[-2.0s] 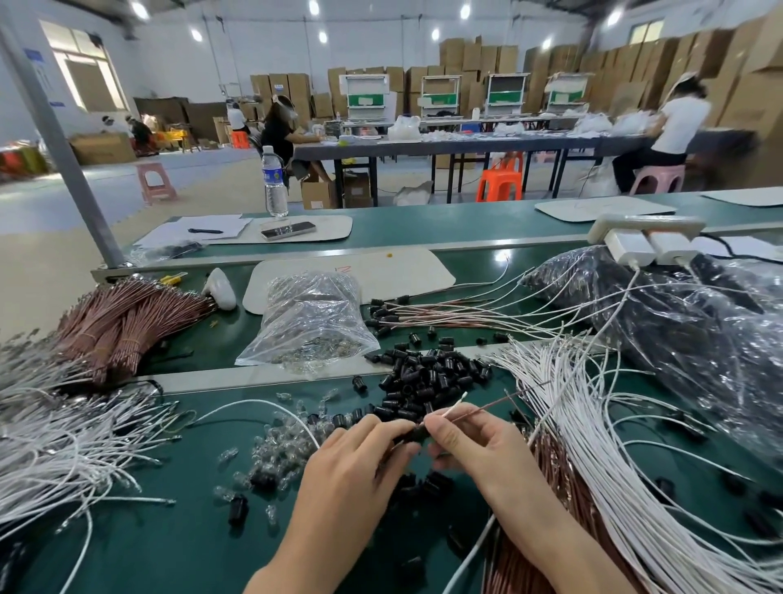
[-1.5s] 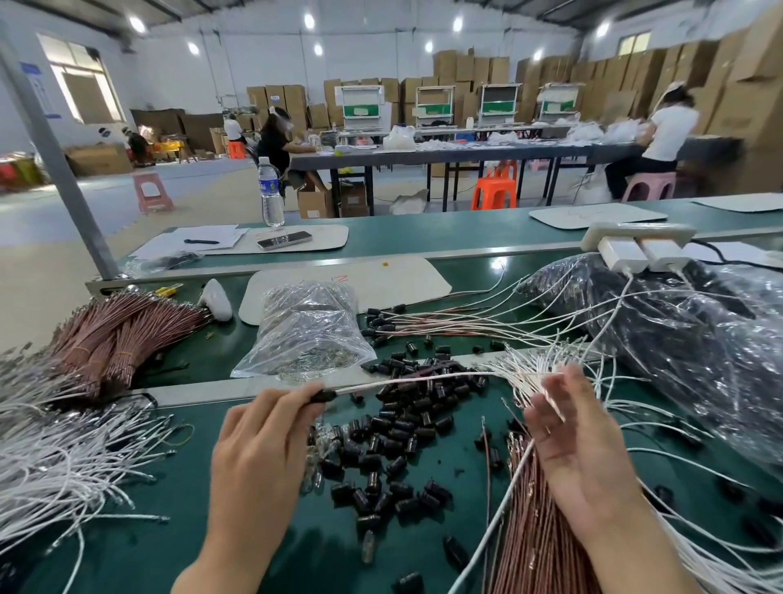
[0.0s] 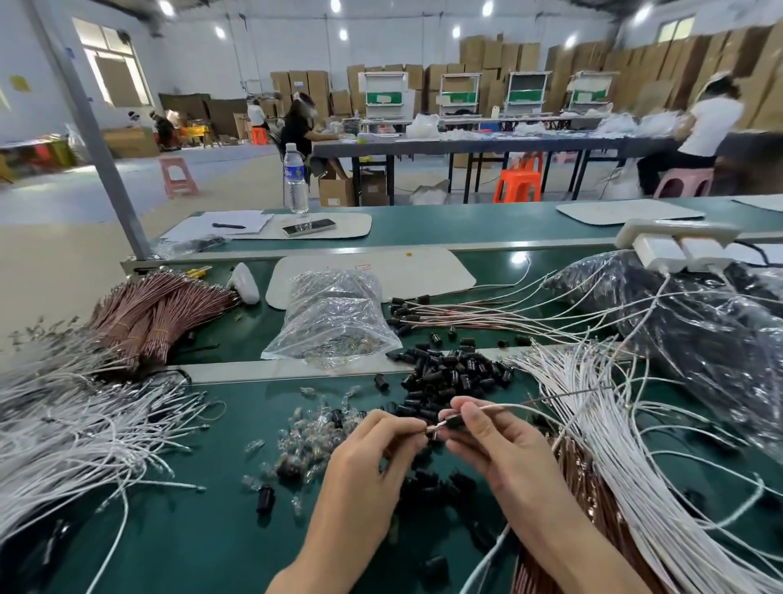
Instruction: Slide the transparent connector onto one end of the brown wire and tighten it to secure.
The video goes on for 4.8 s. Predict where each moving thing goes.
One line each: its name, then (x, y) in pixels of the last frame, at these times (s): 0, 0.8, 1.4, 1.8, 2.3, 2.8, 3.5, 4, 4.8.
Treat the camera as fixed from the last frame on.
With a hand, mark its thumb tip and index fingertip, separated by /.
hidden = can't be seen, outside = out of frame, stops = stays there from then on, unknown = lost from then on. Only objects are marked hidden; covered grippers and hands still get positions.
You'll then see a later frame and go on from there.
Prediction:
brown wire: (538, 399) (528, 407) (529, 407) (521, 403) (522, 404) (521, 406) (508, 393) (512, 398) (512, 406)
white wire: (563, 426) (552, 427) (560, 439) (564, 416) (559, 413) (558, 429) (558, 412) (555, 412) (554, 419)
left hand: (422, 440)/(431, 427) (426, 438)/(429, 420) (410, 427)/(417, 433) (414, 427)/(415, 455) (422, 430)/(423, 454) (425, 436)/(422, 450) (422, 433)/(421, 461) (425, 438)/(428, 451) (420, 432)/(422, 448)
right hand: (469, 406)/(449, 398) (464, 406)/(435, 396) (442, 429)/(438, 410) (433, 440)/(433, 416) (425, 450)/(428, 407) (428, 447)/(434, 391) (430, 442)/(444, 380) (436, 438)/(451, 378) (446, 421)/(435, 402)

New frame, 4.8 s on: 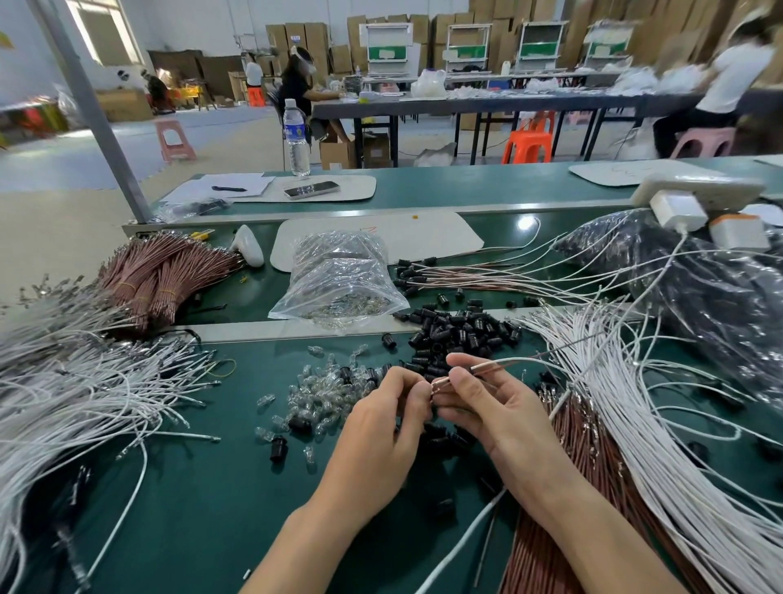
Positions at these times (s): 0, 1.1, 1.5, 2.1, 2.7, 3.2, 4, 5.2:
black connector: (462, 374) (485, 371) (486, 370) (486, 371) (486, 371) (482, 377) (474, 376) (427, 389)
brown wire: (520, 359) (534, 367) (536, 367) (535, 367) (535, 366) (530, 371) (526, 373) (527, 383)
white wire: (563, 371) (574, 375) (575, 377) (574, 379) (576, 380) (573, 385) (576, 390) (576, 399)
transparent connector: hidden hidden (362, 369) (443, 384) (446, 384) (441, 384) (436, 387) hidden
left hand: (428, 385)/(430, 400) (360, 392)/(364, 377) (386, 367)/(395, 351) (435, 386)/(442, 379) (436, 386)/(443, 380) (437, 390)/(440, 381) (440, 394)/(443, 381) (446, 394)/(440, 379)
right hand: (454, 373)/(442, 356) (462, 386)/(459, 362) (461, 381)/(461, 358) (460, 380)/(462, 358) (461, 381)/(465, 361) (453, 385)/(461, 370) (458, 378)/(447, 360) (450, 378)/(443, 371)

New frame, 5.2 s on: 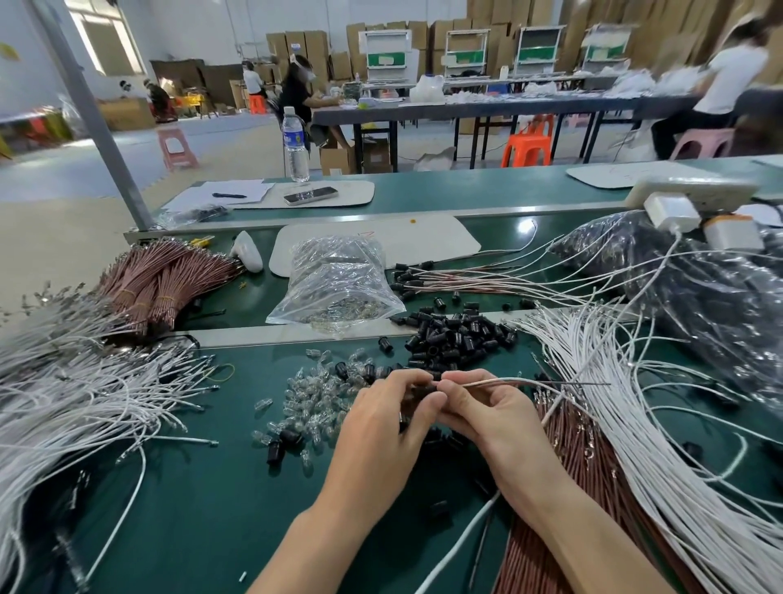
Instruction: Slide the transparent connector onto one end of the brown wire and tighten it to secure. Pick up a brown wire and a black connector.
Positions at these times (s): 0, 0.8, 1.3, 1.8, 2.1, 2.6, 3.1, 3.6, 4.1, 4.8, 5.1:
black connector: (422, 391) (402, 385) (349, 358) hidden hidden hidden hidden hidden hidden hidden hidden
brown wire: (520, 383) (503, 389) (447, 360) (479, 254) hidden hidden hidden hidden hidden hidden hidden
white wire: (569, 399) (557, 397) (531, 375) (572, 216) hidden hidden hidden hidden hidden hidden hidden
brown wire: hidden hidden hidden hidden hidden (432, 308) (370, 355) (373, 341) (380, 343) (383, 336) (385, 339)
left hand: (441, 396)/(435, 381) (420, 375)/(416, 394) (379, 355)/(385, 368) (412, 224)/(396, 236) (523, 388)/(482, 402) (384, 269)/(397, 283) (313, 344)/(329, 340) (338, 347)/(347, 345) (336, 350)/(342, 348) (340, 348)/(351, 344) (345, 348)/(357, 344)
right hand: (444, 379)/(438, 373) (443, 385)/(431, 386) (490, 357)/(467, 356) (517, 225)/(510, 242) (543, 269)/(530, 264) (518, 317)/(505, 307) (488, 347)/(491, 341) (499, 336)/(484, 320) (495, 346)/(482, 328) (493, 345)/(485, 330) (497, 344)/(488, 328)

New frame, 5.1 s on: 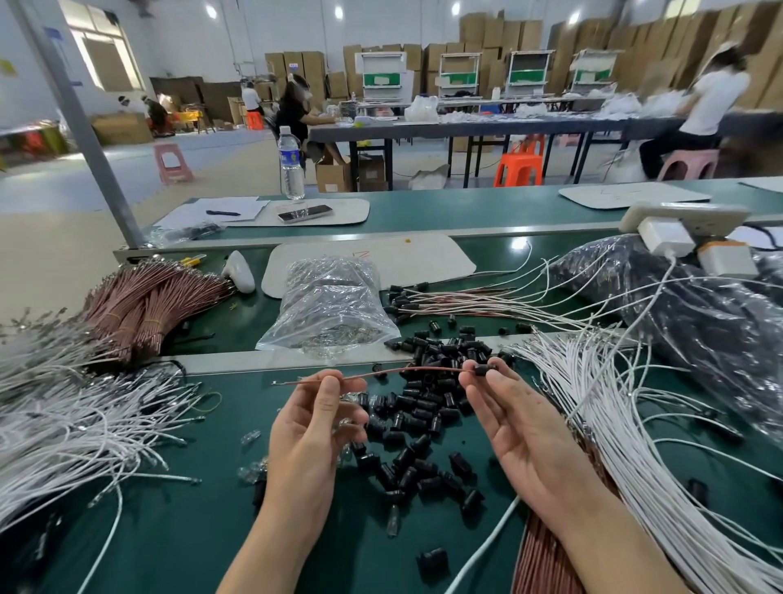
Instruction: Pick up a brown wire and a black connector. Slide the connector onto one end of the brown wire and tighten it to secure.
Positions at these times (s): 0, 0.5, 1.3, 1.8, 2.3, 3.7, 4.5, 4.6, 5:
brown wire: (377, 372) (380, 397) (397, 384) (422, 394) (609, 393) (557, 373) (569, 381) (564, 351) (441, 374)
black connector: (482, 370) (471, 370) (483, 366) (451, 383) (655, 366) (548, 359) (562, 357) (554, 350) (485, 384)
white wire: hidden hidden hidden hidden hidden (381, 411) (280, 421) (279, 433) (255, 424)
left hand: (335, 383)/(348, 379) (336, 383)/(355, 391) (345, 386)/(364, 386) (406, 406)/(408, 400) (529, 364)/(515, 391) (231, 396)/(214, 417) (428, 398)/(431, 390) (409, 403)/(412, 396) (393, 411)/(398, 396)
right hand: (493, 378)/(483, 360) (479, 376)/(464, 358) (486, 374)/(478, 353) (459, 391)/(444, 371) (654, 360)/(639, 350) (549, 360)/(531, 341) (569, 357)/(556, 338) (555, 358)/(555, 333) (485, 395)/(471, 367)

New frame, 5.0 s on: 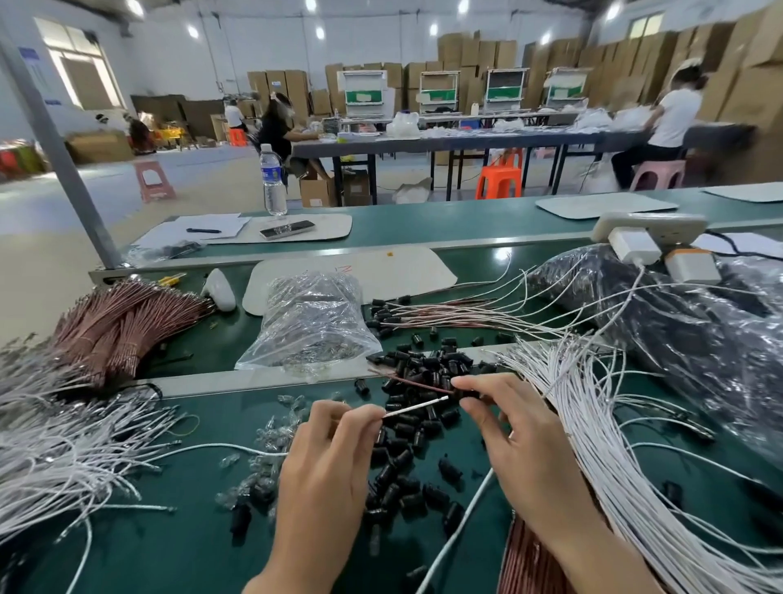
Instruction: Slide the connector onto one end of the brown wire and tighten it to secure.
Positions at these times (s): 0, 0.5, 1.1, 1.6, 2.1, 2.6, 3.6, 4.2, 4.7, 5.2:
brown wire: (422, 386) (423, 398) (501, 363) (485, 387) (460, 399) (471, 404) (461, 408) (470, 399) (457, 409) (441, 418)
black connector: (465, 394) (457, 402) (514, 360) (505, 374) (471, 395) (460, 407) (446, 407) (456, 404) (438, 411) (415, 424)
white wire: (232, 446) (228, 448) (249, 463) (244, 467) (245, 473) (243, 476) (238, 459) (242, 465) (241, 465) (248, 467)
left hand: (374, 426)/(380, 411) (371, 419)/(375, 408) (403, 439)/(401, 426) (390, 433)/(388, 418) (397, 432)/(395, 420) (401, 433)/(398, 427) (386, 425)/(380, 423) (396, 431)/(394, 426) (396, 430)/(393, 430) (404, 434)/(405, 407)
right hand: (466, 405)/(451, 378) (454, 415)/(446, 370) (509, 373)/(510, 343) (522, 364)/(513, 354) (487, 380)/(456, 381) (477, 386)/(446, 399) (439, 408)/(428, 396) (449, 401)/(433, 402) (428, 418)/(413, 395) (421, 418)/(398, 405)

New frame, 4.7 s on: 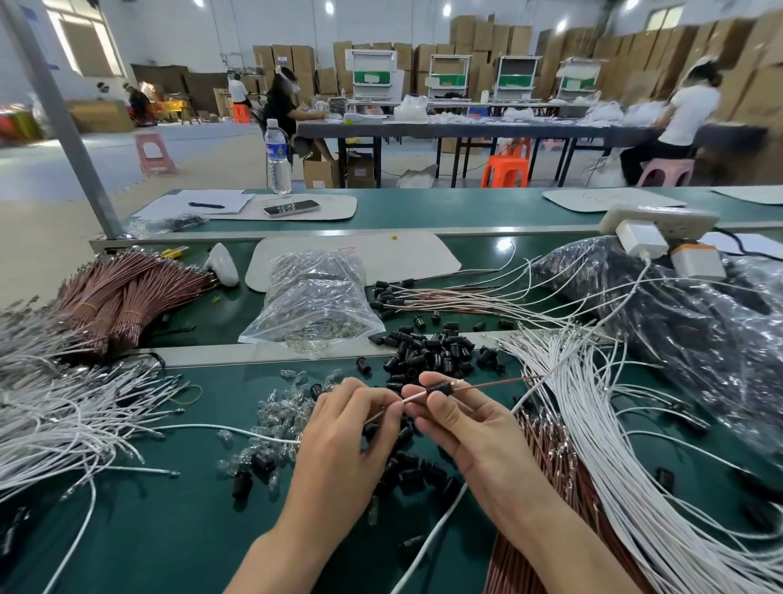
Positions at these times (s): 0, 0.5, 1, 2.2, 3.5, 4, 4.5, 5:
brown wire: (459, 388) (443, 397) (441, 379) (435, 381) (452, 386) (463, 391) (480, 384) (509, 394)
black connector: (440, 389) (417, 401) (402, 387) (460, 375) (468, 379) (430, 402) (450, 388) (434, 400)
white wire: (245, 432) (251, 434) (265, 430) (423, 381) (526, 368) (530, 381) (528, 371) (533, 384)
left hand: (398, 406)/(395, 406) (406, 410)/(407, 385) (389, 400)/(385, 384) (393, 401)/(390, 384) (397, 406)/(400, 396) (397, 405)/(404, 403) (397, 403)/(400, 401) (406, 409)/(408, 419)
right hand: (431, 395)/(416, 373) (423, 395)/(401, 383) (497, 364)/(482, 361) (471, 370)/(449, 366) (474, 367)/(456, 372) (434, 394)/(421, 381) (457, 377)/(442, 372) (445, 384)/(425, 379)

